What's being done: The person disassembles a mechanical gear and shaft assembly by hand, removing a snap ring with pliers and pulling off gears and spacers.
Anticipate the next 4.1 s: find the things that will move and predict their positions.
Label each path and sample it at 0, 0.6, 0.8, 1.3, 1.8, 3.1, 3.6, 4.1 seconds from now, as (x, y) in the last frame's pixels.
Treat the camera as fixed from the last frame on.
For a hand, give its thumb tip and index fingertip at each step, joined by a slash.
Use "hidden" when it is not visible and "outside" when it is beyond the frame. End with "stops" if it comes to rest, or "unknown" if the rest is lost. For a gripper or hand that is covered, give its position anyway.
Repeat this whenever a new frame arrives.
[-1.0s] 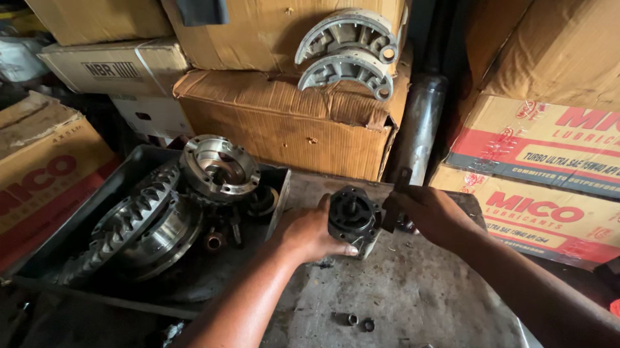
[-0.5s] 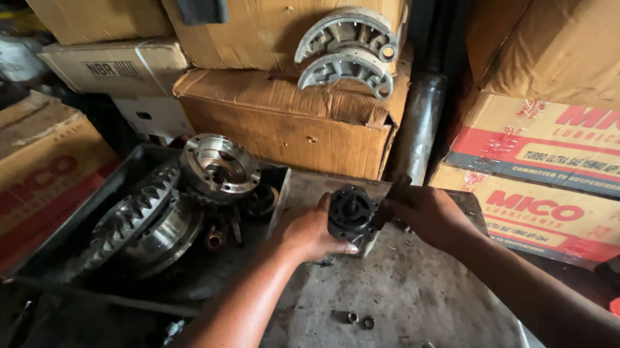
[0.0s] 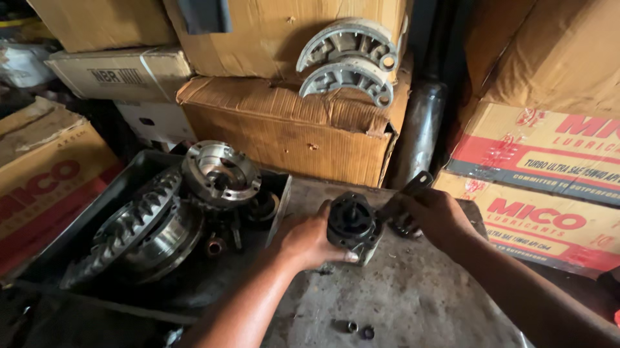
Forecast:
flat dark metal blade: (403, 197) (385, 205) (386, 205) (390, 195) (381, 203) (399, 207) (393, 210) (395, 200)
left hand: (352, 260)/(331, 207) (352, 262)/(331, 208) (353, 262)/(336, 205) (352, 261)/(335, 208) (351, 263)/(335, 207) (371, 266)/(332, 218) (371, 261)/(330, 214) (365, 266)/(340, 207)
right hand: (401, 197)/(395, 207) (385, 205)/(381, 217) (382, 207)/(379, 213) (385, 195)/(381, 207) (378, 209)/(376, 208) (393, 211)/(390, 221) (388, 218)/(388, 226) (392, 206)/(386, 205)

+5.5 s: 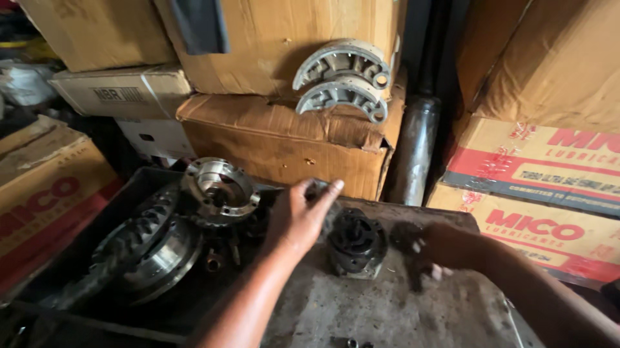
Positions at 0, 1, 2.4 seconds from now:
flat dark metal blade: (413, 266) (399, 307) (399, 307)
left hand: (338, 188)/(325, 203) (364, 283)/(334, 213) (370, 276)/(334, 216)
right hand: (415, 265)/(419, 260) (374, 228)/(369, 228) (389, 274)/(386, 277)

